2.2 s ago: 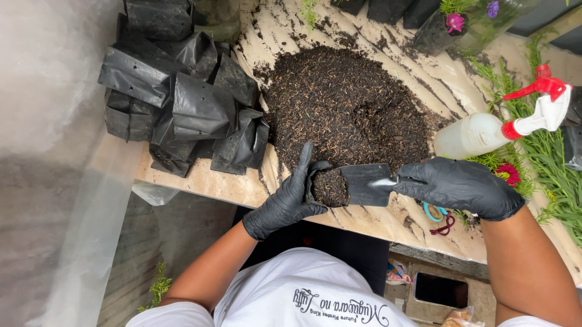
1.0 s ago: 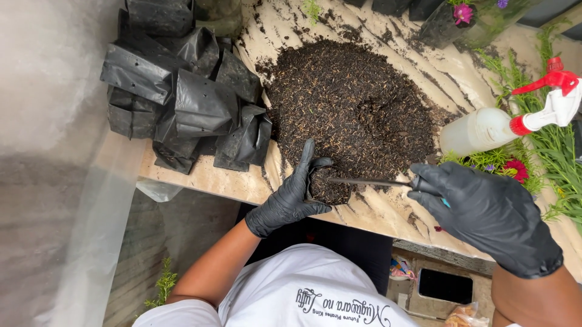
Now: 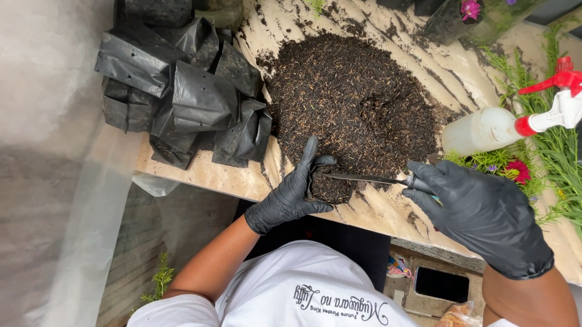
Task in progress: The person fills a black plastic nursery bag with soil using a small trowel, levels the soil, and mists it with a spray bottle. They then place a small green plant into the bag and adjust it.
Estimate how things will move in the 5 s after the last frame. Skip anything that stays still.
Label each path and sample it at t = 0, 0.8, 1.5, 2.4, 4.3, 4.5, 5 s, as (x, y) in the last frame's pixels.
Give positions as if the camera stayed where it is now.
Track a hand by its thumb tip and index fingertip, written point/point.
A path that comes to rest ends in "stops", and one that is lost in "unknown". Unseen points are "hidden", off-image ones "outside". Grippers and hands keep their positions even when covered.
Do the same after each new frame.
small black trowel: (389, 181) (392, 195) (391, 182) (388, 190) (428, 157) (427, 161) (433, 164)
left hand: (332, 206)/(312, 139) (336, 206)/(313, 140) (338, 208)/(316, 141) (308, 196)/(316, 185) (232, 203)/(225, 160) (285, 213)/(269, 153) (337, 221)/(306, 145)
right hand: (411, 190)/(412, 164) (416, 206)/(417, 180) (414, 194)/(416, 167) (417, 203)/(417, 175) (433, 168)/(442, 172) (421, 169)/(440, 146) (363, 189)/(363, 153)

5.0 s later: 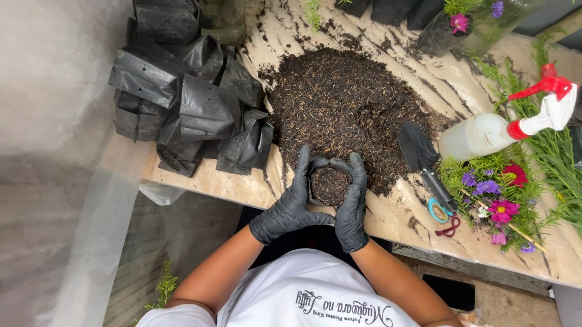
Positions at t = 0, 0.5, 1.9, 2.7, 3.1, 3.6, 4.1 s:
left hand: (334, 221)/(304, 149) (328, 217)/(303, 147) (329, 216)/(306, 147) (333, 214)/(310, 143) stops
right hand: (359, 189)/(358, 155) (329, 218)/(365, 161) (311, 214)/(361, 161) (316, 206)/(361, 161) (316, 206)/(356, 157) (315, 203)/(347, 156) (313, 204)/(344, 157)

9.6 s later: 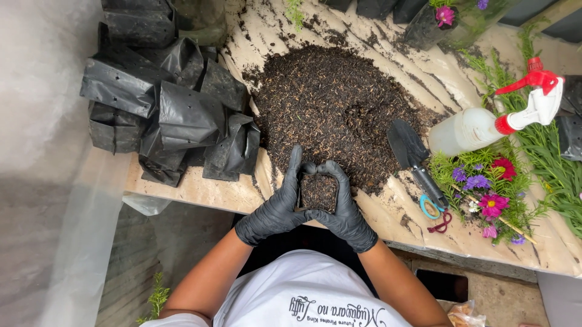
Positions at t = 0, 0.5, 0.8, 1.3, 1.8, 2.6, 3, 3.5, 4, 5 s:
soil-filled black nursery bag: (317, 193) (318, 189) (319, 188) (316, 190) (345, 119) (353, 101) (355, 100) (358, 103) stops
left hand: (322, 213)/(294, 149) (317, 215)/(290, 146) (322, 212)/(295, 147) (324, 209)/(290, 146) (354, 149)/(309, 61) (360, 130)/(322, 54) (360, 130)/(325, 54) (363, 130)/(331, 56) (362, 130)/(330, 57) (362, 131)/(331, 61)
right hand: (304, 210)/(328, 161) (310, 212)/(339, 157) (308, 207)/(334, 159) (456, 153)/(508, 148) (489, 114)/(540, 84) (448, 118)/(428, 77) (435, 112)/(407, 75) (429, 113)/(399, 81) (419, 112)/(387, 76) (430, 103)/(404, 67)

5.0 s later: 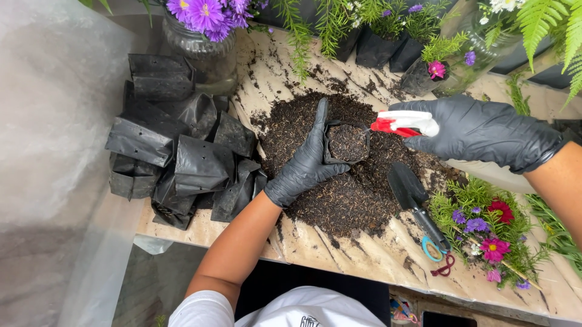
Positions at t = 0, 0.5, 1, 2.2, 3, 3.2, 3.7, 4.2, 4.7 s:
soil-filled black nursery bag: (346, 144) (348, 142) (350, 142) (349, 141) (348, 136) (353, 137) (341, 199) (333, 229) (335, 220)
white spray bottle with red nozzle: (473, 162) (472, 169) (457, 166) (469, 161) (499, 126) (489, 130) (467, 138) stops
left hand: (351, 167)/(321, 104) (352, 166)/(322, 103) (355, 165)/(326, 103) (353, 165)/(326, 99) (354, 162)/(322, 93) (356, 162)/(326, 92) (348, 222)/(310, 137) (336, 261)/(310, 186) (342, 249)/(311, 179)
right hand: (410, 144)/(387, 111) (399, 155)/(379, 122) (389, 151)/(367, 115) (405, 142)/(384, 104) (490, 107)/(488, 83) (505, 100)/(540, 69) (486, 187)/(557, 156) (330, 247)/(352, 204) (321, 234)/(348, 198)

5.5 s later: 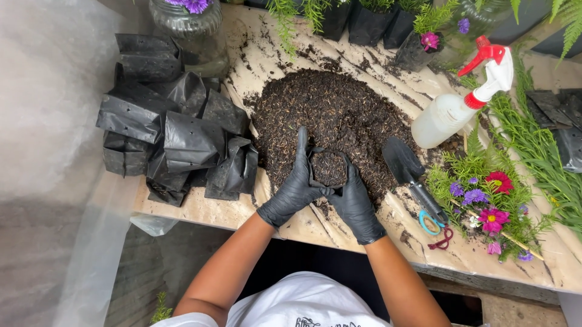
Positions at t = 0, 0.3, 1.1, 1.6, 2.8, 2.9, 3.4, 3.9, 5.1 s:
soil-filled black nursery bag: (328, 170) (327, 181) (331, 188) (329, 189) (329, 201) stops
left hand: (333, 192)/(299, 129) (334, 205)/(299, 140) (333, 225)/(297, 152) (330, 219)/(312, 150) (288, 158)/(292, 153) (286, 158)/(291, 150) (283, 165)/(290, 156) (285, 169)/(291, 162) (343, 181)/(345, 138)
right hand: (322, 192)/(344, 154) (321, 201)/(344, 159) (315, 209)/(358, 159) (319, 212)/(354, 159) (380, 175)/(380, 167) (417, 177)/(416, 168) (514, 227)/(521, 221) (501, 240)/(512, 223) (375, 161)/(382, 134)

